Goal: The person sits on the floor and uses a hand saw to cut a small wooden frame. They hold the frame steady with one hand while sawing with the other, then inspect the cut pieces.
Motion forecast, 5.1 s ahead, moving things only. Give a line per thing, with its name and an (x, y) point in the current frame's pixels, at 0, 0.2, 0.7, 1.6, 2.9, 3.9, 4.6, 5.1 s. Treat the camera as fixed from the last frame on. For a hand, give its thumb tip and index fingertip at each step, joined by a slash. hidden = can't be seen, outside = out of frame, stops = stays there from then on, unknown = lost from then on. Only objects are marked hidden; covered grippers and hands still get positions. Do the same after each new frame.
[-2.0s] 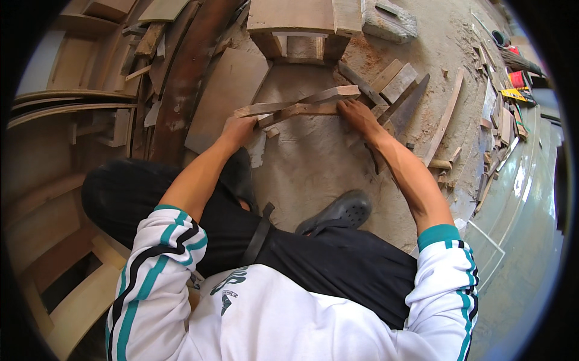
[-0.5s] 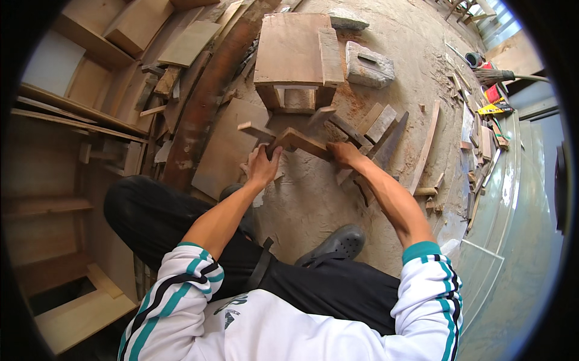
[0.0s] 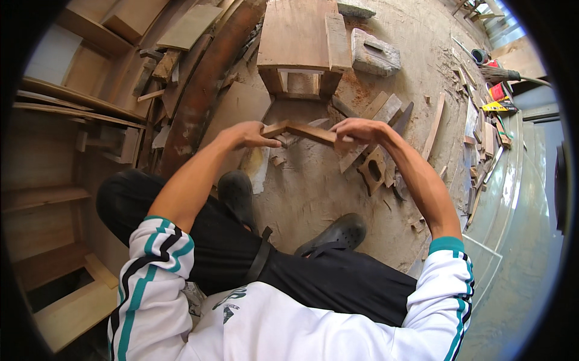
X-shaped wooden frame: (297, 132) (299, 128) (288, 123) (290, 129) (292, 133) (299, 127) stops
left hand: (278, 146)/(260, 140) (267, 141)/(260, 128) (227, 124)/(227, 116) (261, 140)/(258, 135) (268, 148)/(265, 141) (322, 133)/(296, 121) (319, 110)/(275, 101) (315, 126)/(308, 113)
right hand: (336, 138)/(333, 140) (345, 118)/(347, 126) (342, 100)/(342, 111) (329, 144)/(328, 131) (336, 137)/(330, 134) (335, 132)/(331, 132) (327, 133)/(323, 132) (348, 134)/(346, 128)

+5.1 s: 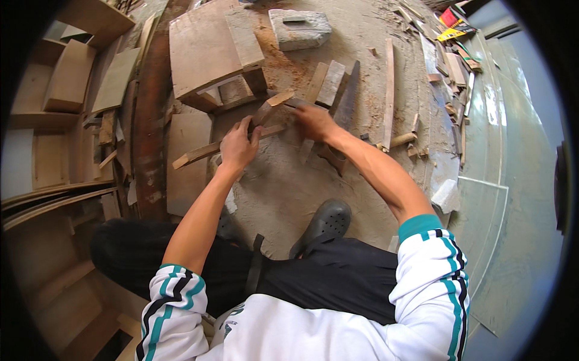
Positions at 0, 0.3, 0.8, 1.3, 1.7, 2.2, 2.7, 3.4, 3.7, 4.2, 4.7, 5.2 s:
X-shaped wooden frame: (249, 132) (249, 131) (246, 135) (236, 138) (238, 137) (239, 138) (244, 141) (242, 141) (242, 140) (246, 131) (242, 138) (264, 126)
long thin wooden slat: (390, 93) (388, 85) (338, 19) (221, 127) (220, 127) (225, 122) (233, 126) (235, 126) (234, 125) (234, 110) (231, 106) (246, 103)
left hand: (260, 128)/(251, 117) (260, 129)/(253, 115) (260, 132)/(254, 117) (256, 137)/(250, 124) (254, 136)/(249, 124) (212, 146)/(198, 130) (212, 157)/(193, 150) (212, 155)/(194, 149) (211, 157)/(194, 149) (213, 150)/(195, 139) (201, 146)/(188, 142) (173, 88)/(171, 89)
right hand: (301, 119)/(298, 114) (373, 114)/(392, 104) (368, 77)/(375, 64) (288, 104)/(280, 90) (288, 102)/(278, 88) (287, 100)/(277, 88) (294, 102)/(283, 94) (288, 113)/(290, 92) (284, 111)/(287, 92) (293, 96)/(288, 80) (288, 109)/(295, 93) (315, 109)/(317, 99)

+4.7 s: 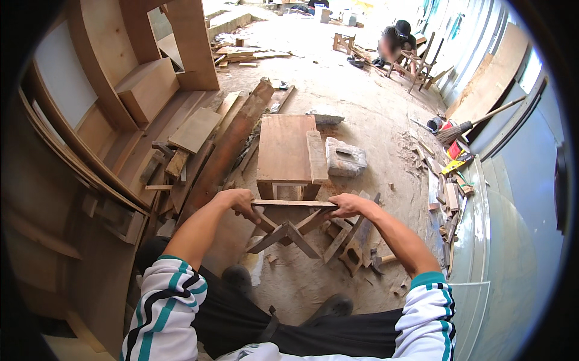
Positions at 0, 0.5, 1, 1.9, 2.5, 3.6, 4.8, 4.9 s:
X-shaped wooden frame: (289, 229) (304, 226) (307, 233) (299, 241) (297, 234) (299, 237) (298, 231) (298, 230)
long thin wooden slat: (291, 203) (298, 205) (301, 201) (309, 202) (305, 208) (305, 208) (301, 200) (301, 199)
left hand: (258, 223)/(245, 216) (255, 171)/(248, 169) (285, 221)/(278, 229) (293, 238)/(274, 232) (289, 234)/(274, 232) (291, 233)/(275, 233) (287, 219)/(284, 229) (288, 218)/(285, 230)
right hand: (326, 218)/(332, 208) (345, 222)/(347, 216) (350, 232)/(349, 229) (354, 220)/(356, 226) (350, 224)/(356, 234) (349, 223)/(356, 235) (347, 219)/(352, 226) (347, 219)/(353, 227)

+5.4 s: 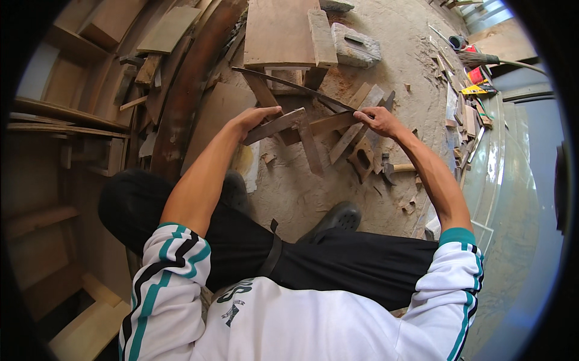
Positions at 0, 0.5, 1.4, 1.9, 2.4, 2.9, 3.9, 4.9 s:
X-shaped wooden frame: (297, 123) (301, 117) (314, 105) (314, 104) (317, 93) (321, 86) (368, 88) (334, 103)
long thin wooden slat: (297, 86) (308, 81) (321, 64) (324, 63) (330, 56) (333, 40) (416, 19) (425, 59)
left hand: (280, 107)/(279, 120) (284, 96)/(285, 116) (302, 79)/(287, 91) (300, 81)/(291, 92) (273, 52)/(284, 62) (269, 46)/(271, 48) (296, 36)/(293, 44) (281, 46)/(281, 58)
right hand: (355, 114)/(362, 119) (359, 108)/(371, 113) (374, 104)/(381, 110) (373, 106)/(383, 107) (380, 104)/(391, 105) (391, 98)/(390, 95) (435, 96)/(438, 109) (431, 117)/(436, 130)

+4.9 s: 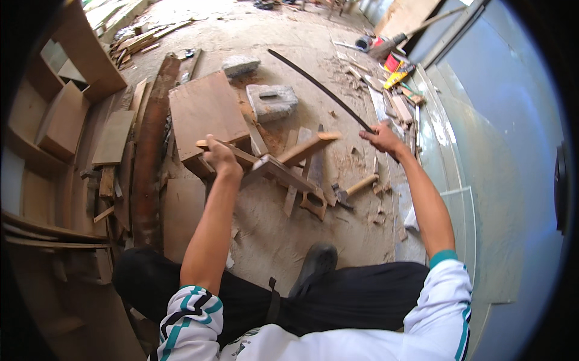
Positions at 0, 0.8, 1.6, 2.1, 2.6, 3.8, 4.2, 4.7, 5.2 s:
X-shaped wooden frame: (270, 164) (275, 154) (275, 147) (259, 145) (261, 138) (256, 143) (258, 145) (257, 142) (253, 141)
long thin wooden slat: (326, 89) (394, 208) stops
left hand: (207, 134)/(213, 142) (205, 130)/(221, 136) (201, 132)/(216, 136) (182, 136)/(200, 137) (191, 120)/(205, 125) (181, 129)/(197, 133) (185, 132)/(202, 135) (182, 133)/(199, 136) (179, 134)/(197, 137)
right hand: (359, 134)/(369, 141) (348, 112)/(341, 117) (328, 109)/(329, 112) (309, 104)/(306, 99) (311, 89)/(309, 96) (312, 85)/(311, 81) (325, 80)/(327, 86) (297, 100)/(303, 106) (328, 82)/(322, 92)

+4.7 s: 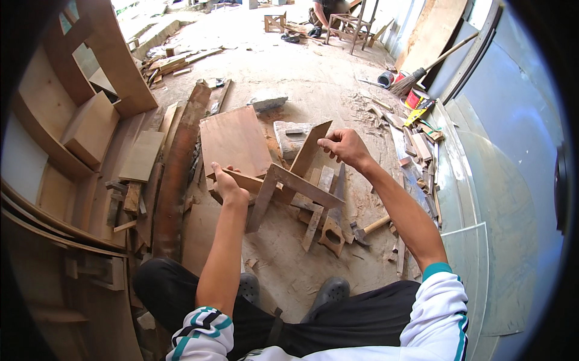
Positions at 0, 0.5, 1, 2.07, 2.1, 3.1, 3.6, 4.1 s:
X-shaped wooden frame: (280, 179) (277, 178) (280, 181) (264, 216) (261, 218) (262, 212) stops
hand saw with wooden handle: (335, 212) (335, 212) (335, 212) (335, 212) (335, 212) (336, 205) (337, 206) (358, 198)
left hand: (210, 163)/(226, 168) (207, 164)/(224, 169) (211, 162)/(228, 168) (199, 194)/(210, 198) (197, 197)/(208, 201) (210, 212)/(218, 215) (251, 211)/(242, 226) (247, 210)/(240, 224)
right hand: (320, 142)/(325, 148) (350, 124)/(344, 133) (319, 144)/(324, 155) (302, 175)/(302, 184) (299, 178)/(298, 187) (315, 243)/(324, 228) (326, 249)/(330, 230) (357, 227)/(364, 221)

